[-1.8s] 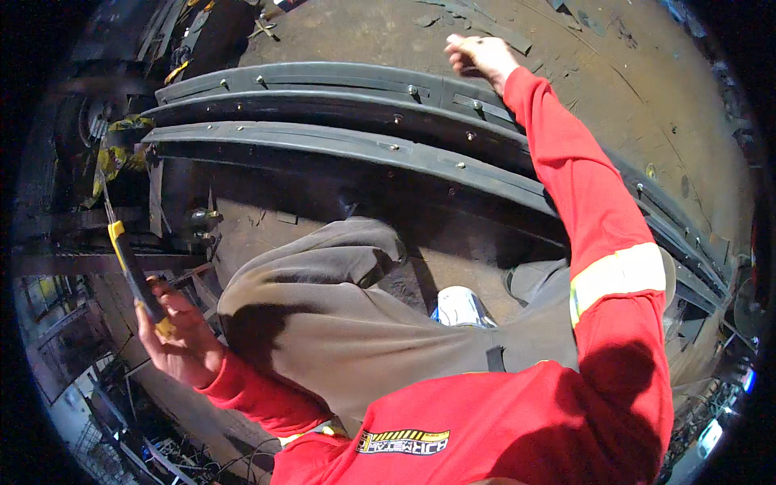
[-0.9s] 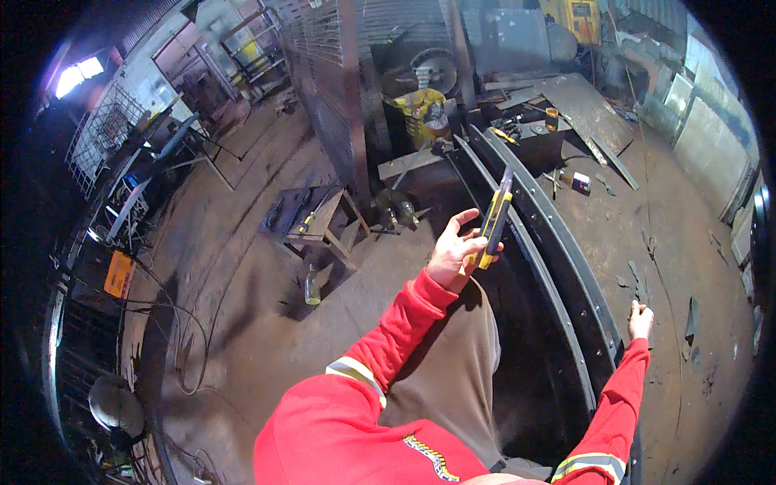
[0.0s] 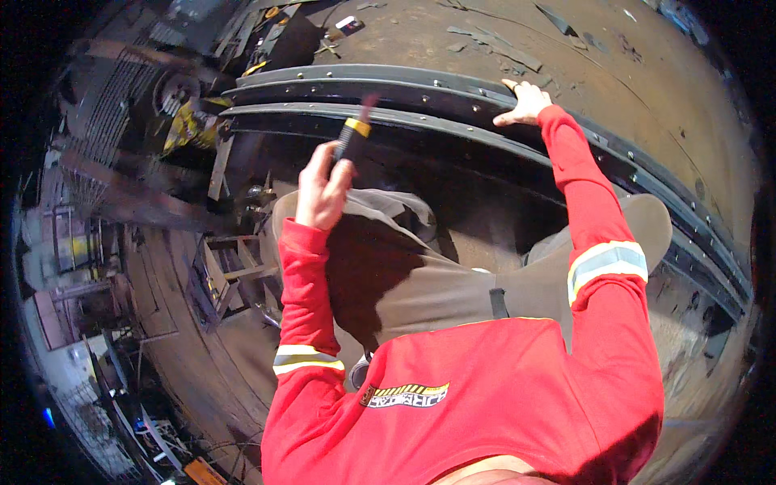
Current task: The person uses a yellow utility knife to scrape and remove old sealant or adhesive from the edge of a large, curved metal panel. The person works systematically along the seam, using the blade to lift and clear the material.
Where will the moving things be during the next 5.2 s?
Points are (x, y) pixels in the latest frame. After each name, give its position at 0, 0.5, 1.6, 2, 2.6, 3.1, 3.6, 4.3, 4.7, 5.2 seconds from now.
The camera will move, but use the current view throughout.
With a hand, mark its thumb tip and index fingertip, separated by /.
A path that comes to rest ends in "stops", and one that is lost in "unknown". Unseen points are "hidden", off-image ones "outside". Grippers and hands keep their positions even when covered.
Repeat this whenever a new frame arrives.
yellow and black utility knife: (349, 142) (392, 169) (421, 113) (417, 114) (385, 116) (347, 118) (324, 77) (351, 94) (339, 112) (340, 116)
long gray panel assembly with bolted flaps: (418, 109) (450, 120) (451, 114) (449, 113) (446, 109) (443, 102) (439, 106) (440, 112) stops
left hand: (343, 163)/(342, 147) (384, 182)/(384, 157) (414, 110)/(428, 110) (409, 111)/(418, 112) (363, 112)/(383, 108) (333, 110)/(337, 106) (327, 66)/(306, 59) (348, 91)/(336, 79) (335, 104)/(326, 99) (334, 108)/(330, 105)
right hand: (496, 122)/(502, 79) (497, 128)/(501, 86) (496, 132)/(497, 90) (500, 134)/(496, 90) (513, 139)/(490, 90) (518, 135)/(492, 91) (492, 132)/(491, 91) (482, 126)/(491, 93) (493, 136)/(493, 96) (488, 127)/(488, 93)

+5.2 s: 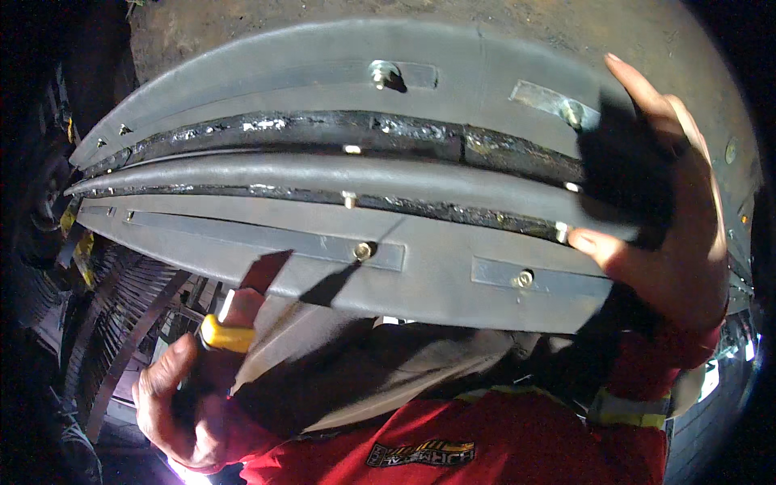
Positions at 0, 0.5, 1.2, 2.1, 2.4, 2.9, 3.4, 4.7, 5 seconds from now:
yellow and black utility knife: (218, 361) (327, 341) (409, 318) (420, 303) (428, 294) (453, 286) (442, 272) (426, 306) (425, 306)
long gray panel assembly with bolted flaps: (451, 182) (450, 181) (441, 181) (455, 180) (464, 176) (482, 186) (516, 184) (509, 240) (498, 235)
left hand: (212, 400)/(176, 341) (289, 397)/(302, 317) (375, 415)/(375, 307) (391, 410)/(391, 307) (413, 399)/(421, 282) (438, 396)/(466, 282) (410, 384)/(428, 288) (426, 347)/(425, 271) (422, 348)/(415, 274)
right hand: (589, 238)/(614, 72) (600, 217)/(619, 73) (586, 228)/(608, 82) (593, 222)/(606, 80) (588, 219)/(609, 76) (589, 221)/(627, 72) (590, 217)/(644, 80) (584, 200)/(645, 92) (581, 197)/(635, 88)

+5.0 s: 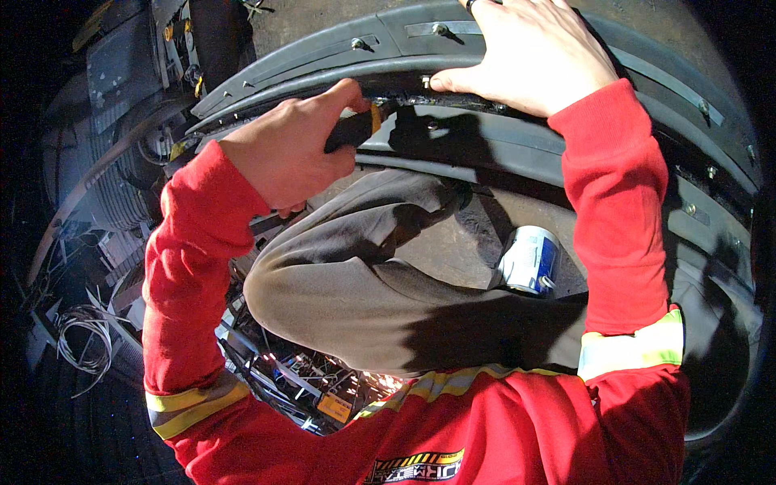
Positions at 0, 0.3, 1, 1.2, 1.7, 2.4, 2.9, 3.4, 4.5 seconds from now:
yellow and black utility knife: (354, 129) (356, 129) (349, 137) (349, 136) (343, 147) (337, 164) (319, 255) (372, 181) (382, 135)
long gray panel assembly with bolted flaps: (403, 97) (404, 96) (402, 98) (404, 96) (401, 97) (397, 98) (399, 104) (405, 99) (437, 93)
left hand: (345, 148)/(355, 116) (349, 153)/(358, 119) (343, 163)/(352, 125) (341, 164)/(351, 125) (334, 180)/(346, 131) (321, 201)/(346, 138) (319, 272)/(312, 230) (383, 204)/(352, 172) (390, 162)/(362, 120)
right hand: (453, 68)/outside (451, 67)/outside (450, 66)/outside (451, 66)/outside (445, 68)/outside (445, 65)/outside (449, 61)/outside (432, 58)/outside (435, 19)/(480, 1)

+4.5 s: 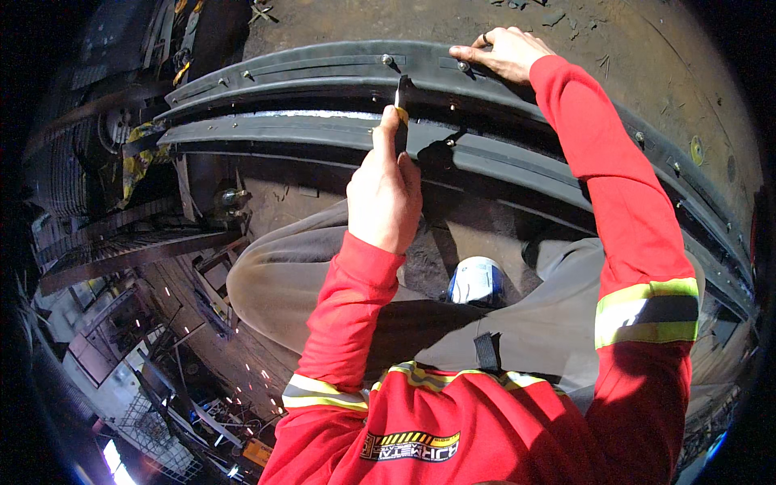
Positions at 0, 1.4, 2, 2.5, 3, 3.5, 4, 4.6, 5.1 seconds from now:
yellow and black utility knife: (400, 127) (322, 170) (378, 144) (386, 144) (384, 143) (386, 143) (382, 141) (382, 137) (378, 128)
long gray panel assembly with bolted flaps: (430, 115) (417, 124) stops
left hand: (397, 155)/(389, 108) (322, 198)/(309, 166) (382, 159)/(374, 135) (399, 152)/(385, 131) (399, 146)/(385, 129) (401, 145)/(385, 130) (396, 142)/(380, 129) (395, 145)/(383, 127) (389, 136)/(382, 117)
right hand: (451, 54)/(478, 51) (474, 16)/(496, 14) (395, 135)/(363, 133) (401, 128)/(380, 130) (393, 123)/(379, 125) (397, 124)/(380, 128) (395, 120)/(378, 124) (396, 119)/(374, 122) (390, 115)/(367, 117)

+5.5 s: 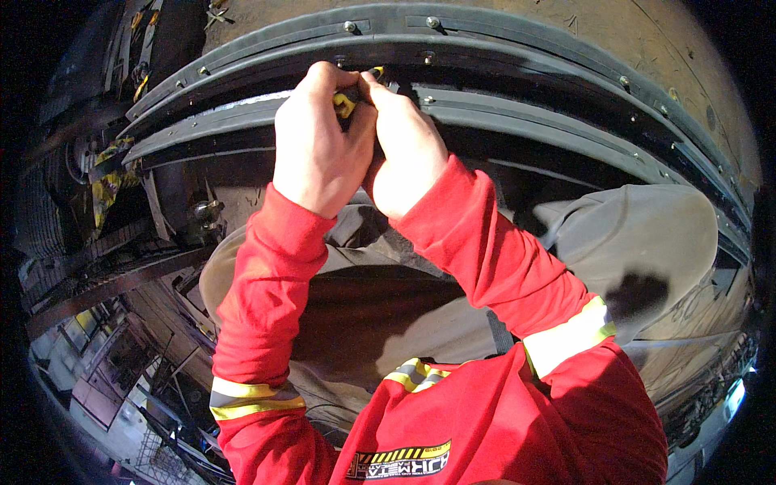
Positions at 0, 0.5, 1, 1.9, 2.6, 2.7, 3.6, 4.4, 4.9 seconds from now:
left hand: (360, 100)/(353, 79) (362, 101)/(343, 84) (365, 104)/(345, 86) (358, 98)/(334, 82) (366, 112)/(343, 96) (365, 107)/(341, 91) (361, 108)/(340, 89) (365, 107)/(338, 92) (363, 102)/(336, 84)
right hand: (367, 76)/(339, 82) (362, 76)/(333, 82) (364, 81)/(336, 86) (358, 74)/(332, 81) (363, 87)/(339, 97) (366, 84)/(339, 93) stops

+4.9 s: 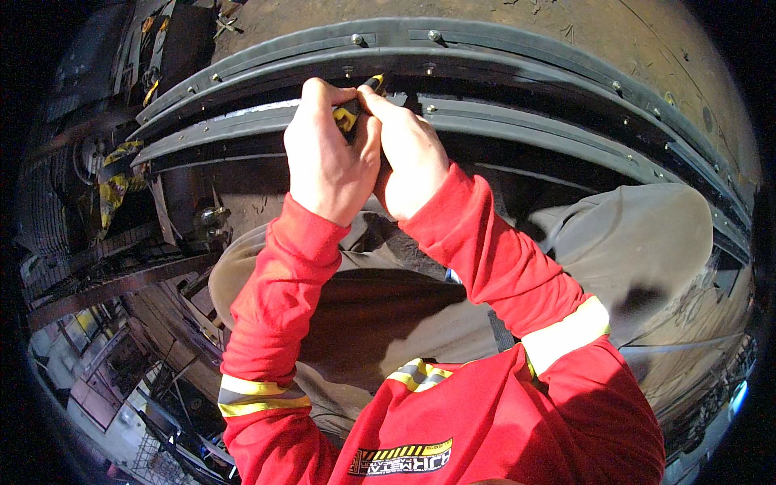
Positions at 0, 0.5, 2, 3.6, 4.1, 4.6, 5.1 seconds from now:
yellow and black utility knife: (353, 109) (350, 107) (339, 97) (289, 89) (331, 88) (330, 70) (327, 67)
left hand: (369, 111)/(345, 94) (361, 112)/(348, 91) (355, 99)/(330, 81) (289, 147)/(256, 89) (329, 112)/(331, 76) (330, 87)/(332, 55) (337, 90)/(331, 59)
right hand: (368, 89)/(343, 99) (368, 86)/(341, 92) (358, 74)/(333, 86) (265, 102)/(263, 122) (341, 73)/(306, 82) (344, 59)/(309, 58) (340, 57)/(306, 59)

